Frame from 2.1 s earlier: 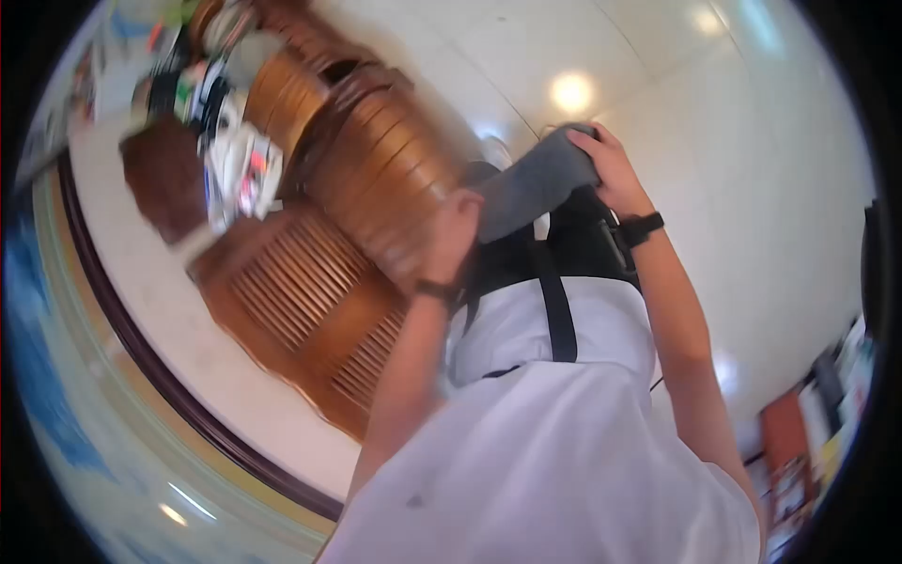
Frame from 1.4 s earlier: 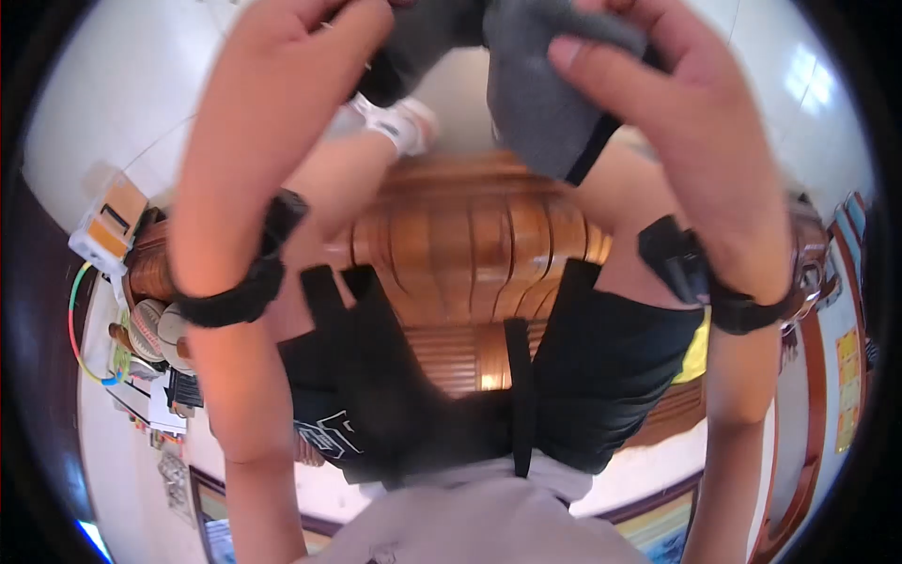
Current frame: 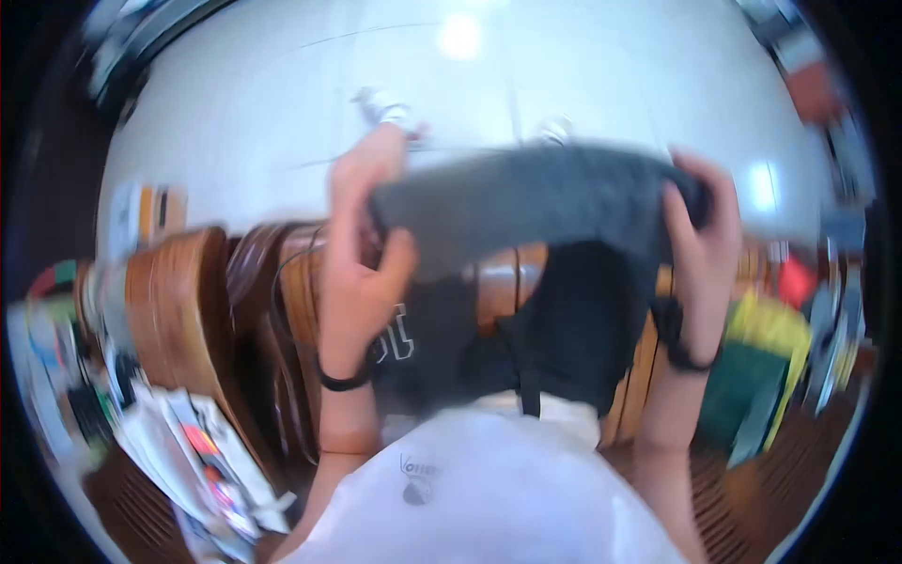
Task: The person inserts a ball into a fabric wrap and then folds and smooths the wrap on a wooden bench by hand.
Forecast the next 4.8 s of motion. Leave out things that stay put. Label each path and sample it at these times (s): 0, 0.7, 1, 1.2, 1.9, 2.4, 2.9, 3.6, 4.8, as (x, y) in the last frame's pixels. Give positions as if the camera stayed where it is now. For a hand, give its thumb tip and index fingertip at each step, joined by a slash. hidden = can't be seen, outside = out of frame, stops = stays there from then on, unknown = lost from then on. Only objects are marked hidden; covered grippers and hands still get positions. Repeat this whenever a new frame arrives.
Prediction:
gray cloth: (536, 200) (168, 326) (205, 350) (200, 383) (199, 362) (199, 413) (201, 402) (205, 398) (183, 337)
small orange-red ball: hidden (210, 474) (210, 474) (210, 474) (210, 474) (210, 474) hidden hidden (206, 349)
left hand: (404, 237)/(381, 172) (204, 392)/(193, 381) (242, 405)/(234, 398) (240, 431)/(234, 430) (251, 425)/(244, 424) (204, 470)/(205, 471) (198, 447)/(198, 448) (197, 447)/(182, 456) (198, 343)/(184, 364)
right hand: (672, 189)/(684, 162) (133, 219)/(122, 210) (154, 293)/(150, 267) (155, 354)/(142, 329) (158, 320)/(142, 284) (173, 376)/(156, 356) (173, 370)/(156, 353) (174, 375)/(157, 356) (166, 319)/(152, 307)

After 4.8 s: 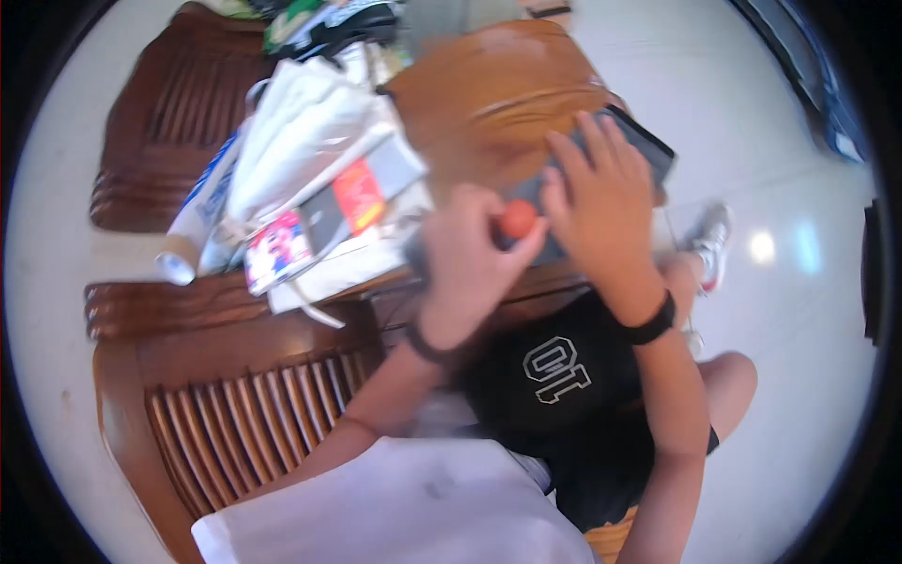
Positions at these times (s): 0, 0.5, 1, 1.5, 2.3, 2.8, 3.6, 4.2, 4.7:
gray cloth: (543, 204) (569, 223) (580, 204) (576, 198) (554, 185) (590, 174) (570, 175) (605, 179) (591, 179)
small orange-red ball: (517, 219) (547, 198) hidden hidden hidden hidden hidden hidden hidden
left hand: (538, 227)/(502, 209) (557, 210)/(538, 189) (536, 235)/(525, 210) (550, 218)/(538, 179) (533, 249)/(521, 219) (557, 229)/(545, 218) (529, 254)/(527, 239) (589, 239)/(584, 231) (608, 243)/(589, 247)
right hand: (560, 172)/(565, 137) (586, 166)/(587, 134) (591, 170)/(585, 136) (587, 171)/(579, 140) (559, 160)/(561, 108) (592, 163)/(585, 122) (572, 173)/(566, 135) (620, 151)/(617, 119) (607, 150)/(602, 115)

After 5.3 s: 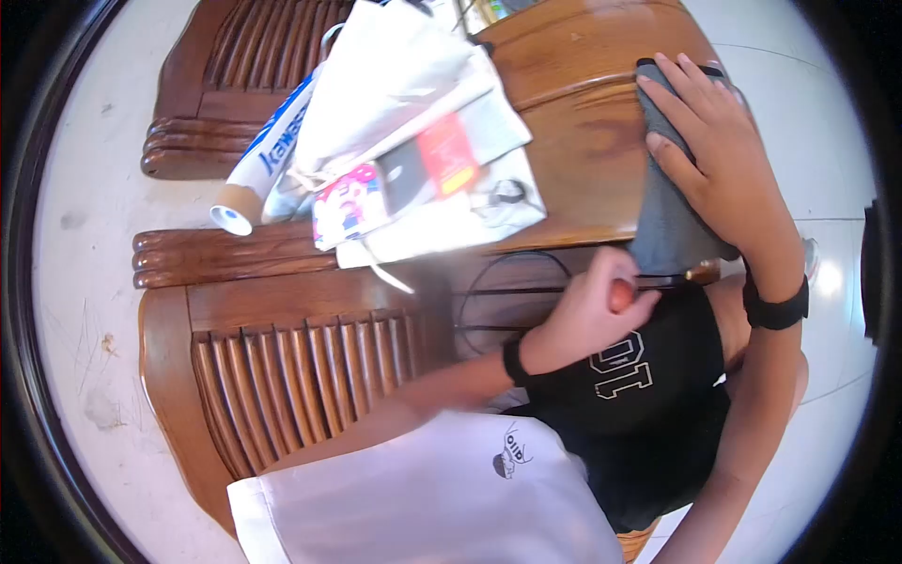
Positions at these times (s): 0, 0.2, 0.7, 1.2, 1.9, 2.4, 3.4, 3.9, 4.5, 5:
gray cloth: (669, 190) (706, 195) (683, 200) (585, 204) (699, 229) (680, 210) (713, 240) (749, 237) (748, 234) (741, 227)
left hand: (651, 300)/(630, 265) (657, 293)/(633, 251) (632, 293)/(629, 253) (586, 294)/(584, 295) (643, 276)/(628, 290) (688, 275)/(670, 278) (659, 288)/(649, 297) (632, 287)/(638, 282) (627, 288)/(627, 270) (629, 267)/(622, 249)
right hand: (666, 138)/(660, 83) (714, 136)/(712, 79) (677, 133)/(678, 67) (560, 172)/(554, 105) (714, 147)/(738, 101) (701, 181)/(720, 127) (762, 183)/(774, 144) (766, 137)/(753, 134) (760, 135)/(747, 158) (762, 132)/(743, 148)

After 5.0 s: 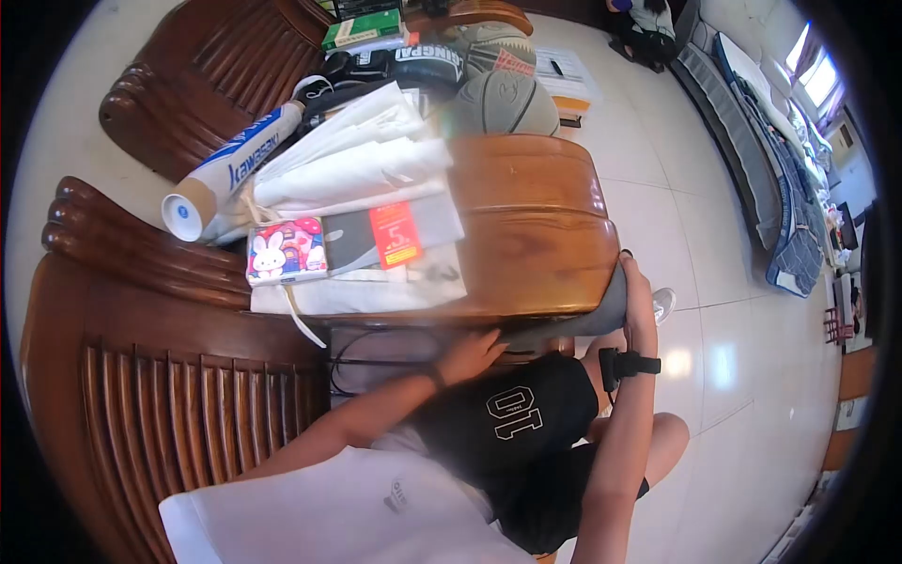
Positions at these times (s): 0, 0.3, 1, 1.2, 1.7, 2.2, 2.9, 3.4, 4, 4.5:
gray cloth: (599, 313) (581, 321) (509, 327) (475, 320) (463, 325) (461, 324) (494, 298) (492, 306) (477, 317) (479, 325)
left hand: (503, 346)/(495, 333) (498, 369)/(486, 365) (457, 394)/(433, 393) (409, 397)/(384, 392) (391, 387)/(368, 387) (389, 394)/(365, 397) (396, 369)/(384, 370) (388, 351)/(395, 362) (384, 382)/(408, 358) (388, 407)/(415, 390)
right hand: (626, 251)/(608, 261) (649, 269)/(651, 273) (513, 250)/(520, 229) (507, 256)/(505, 235) (516, 266)/(521, 234) (491, 269)/(503, 235) (537, 259)/(555, 227) (560, 259)/(577, 235) (531, 275)/(548, 244) (525, 284)/(541, 250)

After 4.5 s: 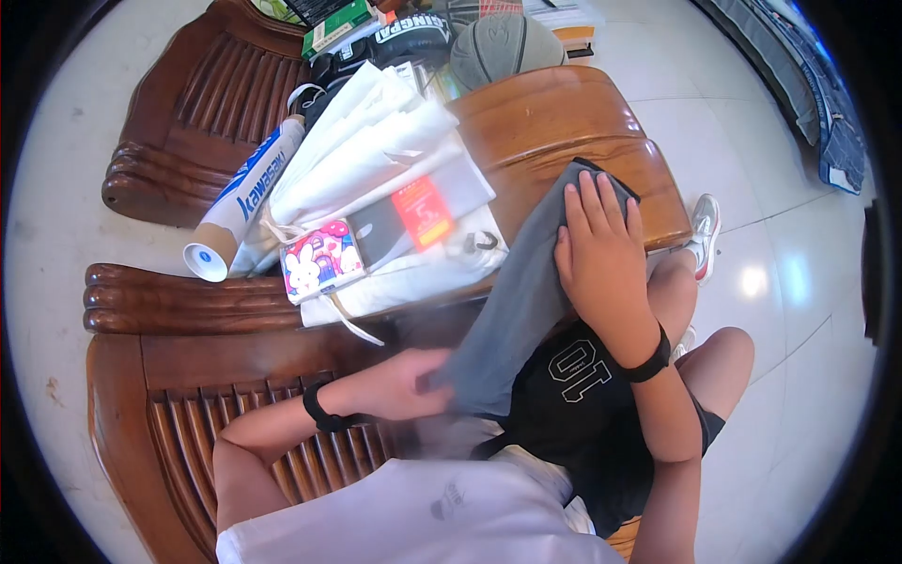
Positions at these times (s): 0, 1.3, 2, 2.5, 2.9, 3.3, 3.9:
gray cloth: (528, 289) (545, 276) (684, 265) (628, 254) (663, 253) (657, 253) (664, 264)
left hand: (449, 396)/(475, 372) (457, 368)/(461, 379) (694, 342)/(689, 347) (591, 344)/(593, 345) (651, 336)/(644, 343) (636, 323)/(634, 335) (635, 324)/(629, 346)
right hand: (570, 232)/(578, 189) (595, 220)/(606, 179) (688, 187)/(674, 177) (647, 177)/(660, 147) (680, 173)/(672, 156) (679, 183)/(655, 180) (693, 191)/(665, 201)

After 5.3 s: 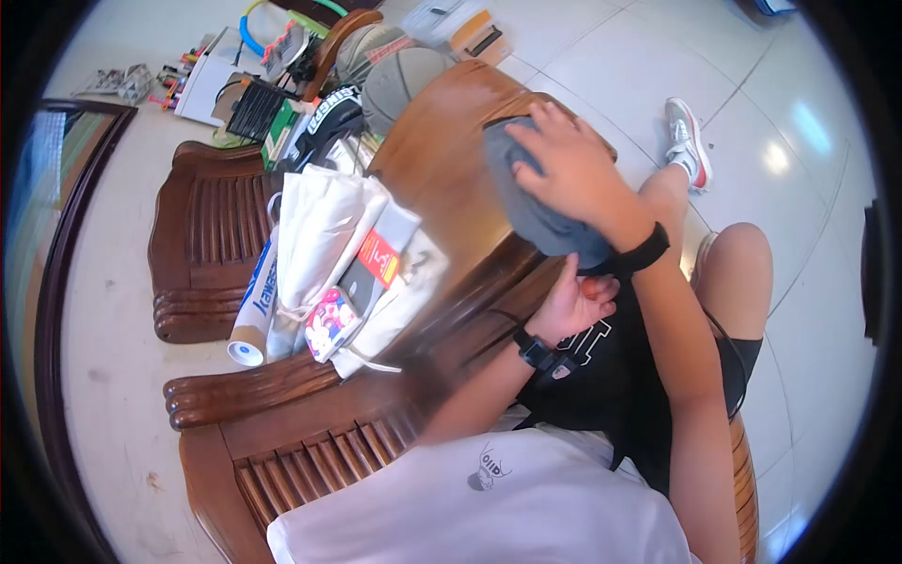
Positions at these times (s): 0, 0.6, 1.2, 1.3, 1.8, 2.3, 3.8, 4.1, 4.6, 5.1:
gray cloth: (536, 204) (544, 215) (561, 209) (546, 216) (558, 209) (485, 233) (560, 190) (516, 235) (545, 224) (549, 217)
small orange-red ball: (589, 288) hidden hidden hidden hidden hidden (343, 287) stops
left hand: (569, 250)/(594, 277) (555, 295)/(561, 263) (551, 277)/(560, 274) (544, 281)/(546, 272) (580, 308)/(583, 315) (435, 329)/(423, 318) (584, 276)/(562, 261) (548, 302)/(535, 286) (579, 282)/(585, 264) (562, 273)/(566, 257)
right hand: (525, 162)/(521, 128) (531, 148)/(527, 116) (565, 149)/(562, 120) (546, 157)/(543, 126) (553, 133)/(553, 113) (507, 155)/(502, 126) (555, 139)/(565, 106) (479, 189)/(483, 147) (506, 158)/(511, 117) (516, 158)/(517, 116)

